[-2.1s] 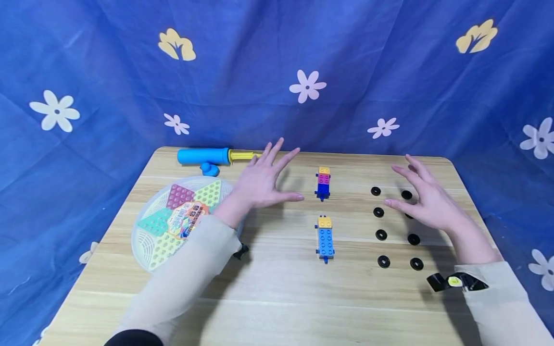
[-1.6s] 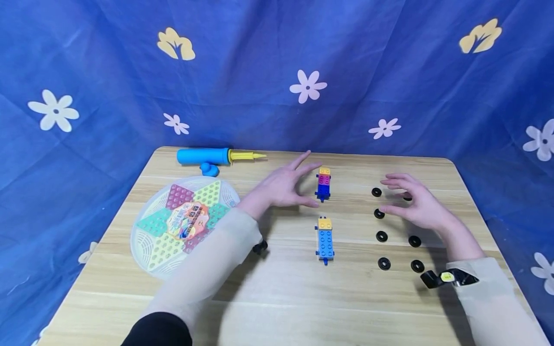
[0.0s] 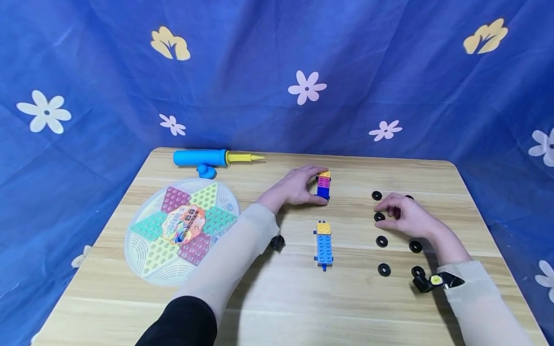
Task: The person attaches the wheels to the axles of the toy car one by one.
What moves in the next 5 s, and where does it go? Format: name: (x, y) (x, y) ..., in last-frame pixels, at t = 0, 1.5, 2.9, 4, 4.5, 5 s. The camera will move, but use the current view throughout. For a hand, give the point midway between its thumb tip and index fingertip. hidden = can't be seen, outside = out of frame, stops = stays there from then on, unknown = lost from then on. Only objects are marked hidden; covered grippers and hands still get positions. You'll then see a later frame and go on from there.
yellow, pink and dark blue block toy car: (324, 185) (318, 183) (308, 193) (312, 195) stops
black toy wheel: (379, 217) (365, 195) (330, 205) (326, 211) stops
left hand: (313, 185) (309, 187) (300, 198) (303, 202) stops
right hand: (362, 218) (349, 198) (319, 208) (312, 212) (310, 213) (314, 213)

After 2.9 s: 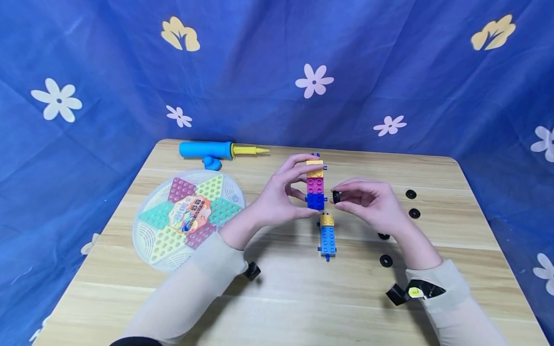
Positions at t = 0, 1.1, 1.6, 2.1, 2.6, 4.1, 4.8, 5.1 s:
yellow, pink and dark blue block toy car: (315, 185) (319, 186) (320, 185) (322, 187) (325, 187) (331, 182) (319, 179) (311, 180)
black toy wheel: (336, 197) (332, 203) (330, 201) (333, 203) (335, 204) (335, 200) (324, 199) (317, 199)
left hand: (306, 190) (309, 193) (310, 193) (312, 195) (311, 196) (315, 173) (309, 169) (302, 169)
right hand: (324, 200) (317, 204) (315, 205) (320, 205) (318, 204) (319, 198) (320, 195) (344, 182)

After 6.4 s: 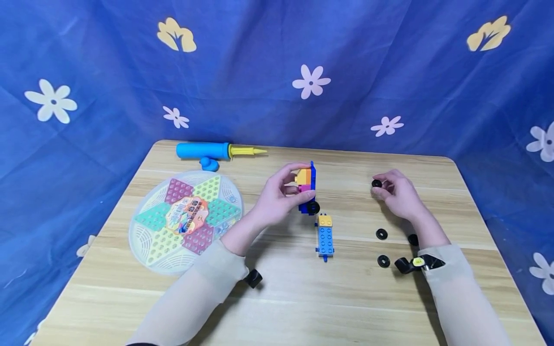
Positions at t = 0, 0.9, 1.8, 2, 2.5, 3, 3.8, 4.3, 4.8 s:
yellow, pink and dark blue block toy car: (307, 188) (311, 192) (317, 193) (318, 194) (319, 195) (320, 196) (319, 196) (316, 192) (316, 199)
black toy wheel: (313, 208) (317, 211) (323, 213) (324, 214) (325, 217) (327, 217) (321, 217) (311, 214) hidden
black toy wheel: (377, 184) (358, 179) (330, 185) (328, 185) (330, 186) (331, 187) (333, 190) (330, 195) hidden
left hand: (298, 180) (302, 184) (309, 185) (310, 186) (312, 188) (314, 189) (309, 186) (305, 192) (306, 199)
right hand: (361, 183) (340, 179) (313, 186) (311, 186) (312, 187) (314, 188) (314, 193) (321, 193) (312, 199)

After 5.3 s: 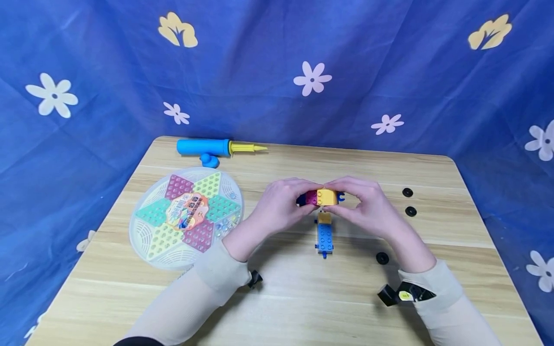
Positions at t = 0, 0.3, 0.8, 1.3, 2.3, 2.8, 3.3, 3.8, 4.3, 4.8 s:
yellow, pink and dark blue block toy car: (319, 198) (321, 191) (326, 182) (318, 181) (299, 174) (296, 179) (289, 180) (289, 183) (292, 182) (296, 184)
black toy wheel: hidden hidden hidden hidden (313, 183) (305, 189) (298, 189) (297, 192) (302, 193) (305, 195)
black toy wheel: (410, 211) (410, 211) (410, 211) (410, 211) (410, 211) (410, 211) (410, 211) (409, 213) (409, 206) (395, 196)
left hand: (306, 197) (306, 190) (295, 171) (299, 168) (283, 162) (283, 167) (279, 169) (278, 171) (281, 171) (285, 172)
right hand: (311, 200) (318, 197) (323, 191) (313, 194) (333, 186) (356, 183) (379, 191) (393, 213) (393, 207) (380, 198)

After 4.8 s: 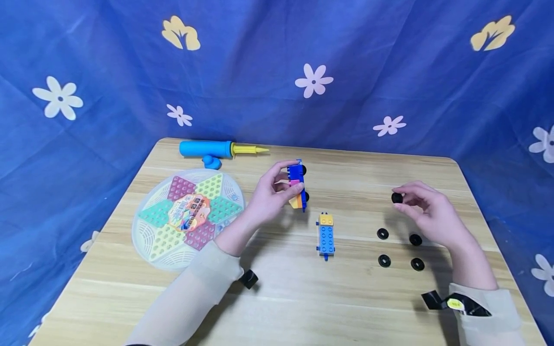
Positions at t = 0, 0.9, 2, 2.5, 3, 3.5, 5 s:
yellow, pink and dark blue block toy car: (298, 185) (305, 187) (310, 189) (310, 191) (311, 193) (310, 192) (297, 192)
black toy wheel: (304, 170) (311, 170) (318, 173) (319, 175) (320, 178) (318, 177) (305, 178)
black toy wheel: (397, 198) (367, 193) (320, 206) (314, 208) (315, 211) (314, 209) (300, 208)
left hand: (287, 174) (296, 176) (301, 178) (301, 179) (303, 182) (301, 180) (288, 180)
right hand: (381, 200) (350, 197) (304, 211) (300, 213) (299, 218) (299, 216) (393, 183)

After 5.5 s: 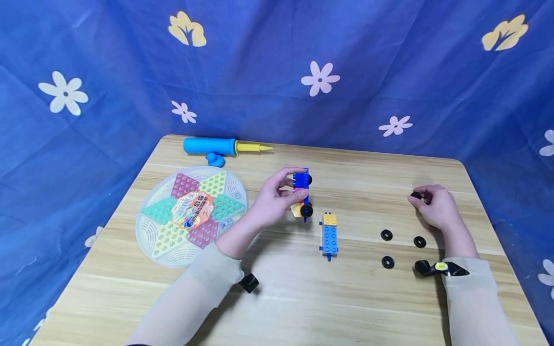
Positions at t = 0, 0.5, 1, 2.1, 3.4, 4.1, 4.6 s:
yellow, pink and dark blue block toy car: (301, 194) (304, 194) (306, 194) (311, 196) (314, 200) (314, 199) (312, 194)
black toy wheel: (306, 210) (309, 210) (311, 212) (316, 214) (320, 219) (316, 219) (309, 217)
black toy wheel: (416, 195) (413, 185) (397, 173) (352, 178) (324, 189) (322, 191) (327, 196)
left hand: (293, 181) (295, 181) (297, 181) (302, 183) (308, 191) (307, 189) (300, 194)
right hand: (399, 194) (397, 183) (380, 171) (334, 178) (305, 191) (305, 193) (313, 197)

